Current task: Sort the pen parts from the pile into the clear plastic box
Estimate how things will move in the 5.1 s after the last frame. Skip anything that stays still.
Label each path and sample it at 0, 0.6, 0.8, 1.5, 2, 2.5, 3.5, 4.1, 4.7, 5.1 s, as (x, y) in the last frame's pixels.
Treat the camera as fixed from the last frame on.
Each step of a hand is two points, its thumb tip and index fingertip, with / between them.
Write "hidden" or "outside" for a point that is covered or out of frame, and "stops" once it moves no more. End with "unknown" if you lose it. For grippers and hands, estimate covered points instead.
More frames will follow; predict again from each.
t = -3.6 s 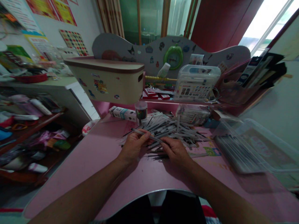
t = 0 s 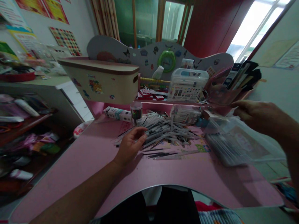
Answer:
translucent pen barrel: (188, 152) hidden hidden hidden (163, 142) (143, 132) (143, 134) (147, 137) (150, 139) (151, 142)
left hand: (146, 136)/(147, 131) (145, 134)/(144, 130) (146, 135)/(145, 131) (148, 140)/(150, 136) (161, 156)/(164, 152) (152, 137)/(148, 136) (147, 133)/(147, 136) (148, 137)/(149, 138) (145, 136)/(147, 137) (151, 141)/(152, 142)
right hand: (235, 111)/(228, 109) (175, 134)/(170, 132) (175, 144)/(175, 146) (180, 146)/(181, 147) (162, 143)/(164, 142) (174, 153)/(172, 153) (169, 153)/(171, 153) (168, 154)/(161, 145) (168, 158)/(160, 146) (157, 155)/(163, 152)

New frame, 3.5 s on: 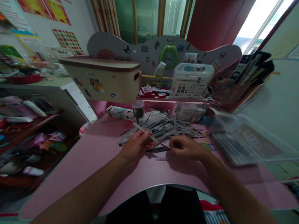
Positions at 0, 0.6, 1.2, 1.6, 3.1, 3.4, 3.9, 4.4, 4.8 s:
translucent pen barrel: (146, 133) (150, 136) (153, 138) (154, 141) (150, 135) stops
left hand: (150, 132)/(149, 135) (150, 136)/(152, 136) (148, 135)/(150, 136) (154, 140)/(154, 140) (147, 133)/(148, 134) (147, 134)/(148, 134) stops
right hand: (173, 152)/(175, 151) (172, 153)/(164, 144) (171, 158)/(163, 145) (160, 154)/(166, 151) (194, 141)/(192, 140) (196, 137)/(194, 137) (172, 147)/(170, 142) (166, 143)/(166, 141) (162, 142)/(164, 141)

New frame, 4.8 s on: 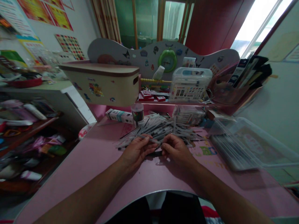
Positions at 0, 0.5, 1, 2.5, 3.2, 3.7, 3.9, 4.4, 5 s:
left hand: (149, 139)/(149, 138) (150, 140)/(151, 137) (150, 139)/(151, 137) (154, 140)/(152, 138) (154, 141)/(153, 139) (153, 141)/(152, 139) (153, 141)/(152, 139) (152, 140)/(152, 143) (155, 142)/(158, 146)
right hand: (162, 146)/(163, 145) (163, 147)/(163, 145) (163, 146)/(163, 143) (164, 144)/(166, 151) (164, 144)/(167, 152) unknown

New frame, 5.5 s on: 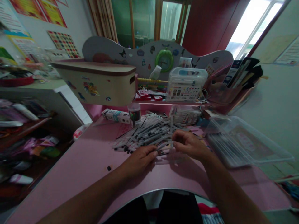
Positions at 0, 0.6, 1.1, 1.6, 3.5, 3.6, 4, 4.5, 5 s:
translucent pen barrel: (167, 162) (167, 162) (167, 162) (167, 162) (167, 162) (167, 162) (167, 162) (164, 163) (152, 146)
left hand: (160, 153)/(161, 158) (158, 153)/(162, 160) (158, 151)/(160, 158) (156, 150)/(159, 156) (145, 141)/(148, 132) (145, 141)/(148, 132) (141, 137)/(144, 129) (140, 136)/(144, 131) (157, 148)/(156, 145)
right hand: (174, 145)/(174, 144) (168, 146)/(167, 145) (163, 141)/(162, 147) (162, 142)/(160, 148) (238, 131)/(253, 139) (233, 124)/(246, 131) (177, 150)/(176, 155) (169, 162)/(167, 164) (157, 152)/(156, 152)

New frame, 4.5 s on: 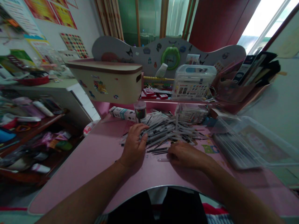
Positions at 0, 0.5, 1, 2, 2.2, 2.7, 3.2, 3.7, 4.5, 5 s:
translucent pen barrel: (169, 160) (158, 143) (150, 135) (142, 132) (143, 132) (150, 135) (151, 136) (155, 141) (148, 134) (152, 135)
thin black ink refill: hidden hidden hidden (171, 141) (169, 140) (164, 143) (167, 145) hidden hidden hidden
left hand: (146, 133)/(149, 128) (163, 146)/(161, 142) (143, 129)/(144, 131) (139, 129)/(139, 131) (140, 129)/(140, 131) (148, 131)/(146, 132) (144, 131)/(145, 132) (150, 134)/(151, 135) (144, 131)/(144, 132) (146, 132)/(145, 132)
right hand: (174, 160)/(172, 161) (162, 149)/(161, 150) (169, 151)/(168, 155) (174, 144)/(173, 143) (172, 143)/(172, 144) (167, 147)/(170, 145) (172, 150)/(167, 142) (170, 143)/(174, 143) (174, 142)/(172, 145) (172, 143)/(170, 144)

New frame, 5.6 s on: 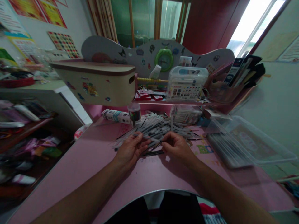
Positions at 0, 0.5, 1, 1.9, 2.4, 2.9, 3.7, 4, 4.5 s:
translucent pen barrel: (148, 138) (149, 138) (149, 137) (149, 137) (149, 138) (149, 138) (148, 139) (148, 139) (140, 149)
left hand: (142, 135)/(141, 136) (143, 136)/(142, 136) (143, 136)/(142, 135) (144, 137)/(143, 135) (145, 137)/(143, 135) (145, 138)/(143, 135) (146, 138)/(144, 136) (146, 138)/(145, 136) (146, 137)/(148, 136)
right hand: (163, 145)/(163, 143) (163, 144)/(163, 143) (163, 142)/(164, 146) (163, 144)/(164, 147) (164, 140)/(167, 149) (163, 142)/(164, 145) (161, 142)/(165, 151) (161, 141)/(166, 151) (188, 143)/(187, 145)

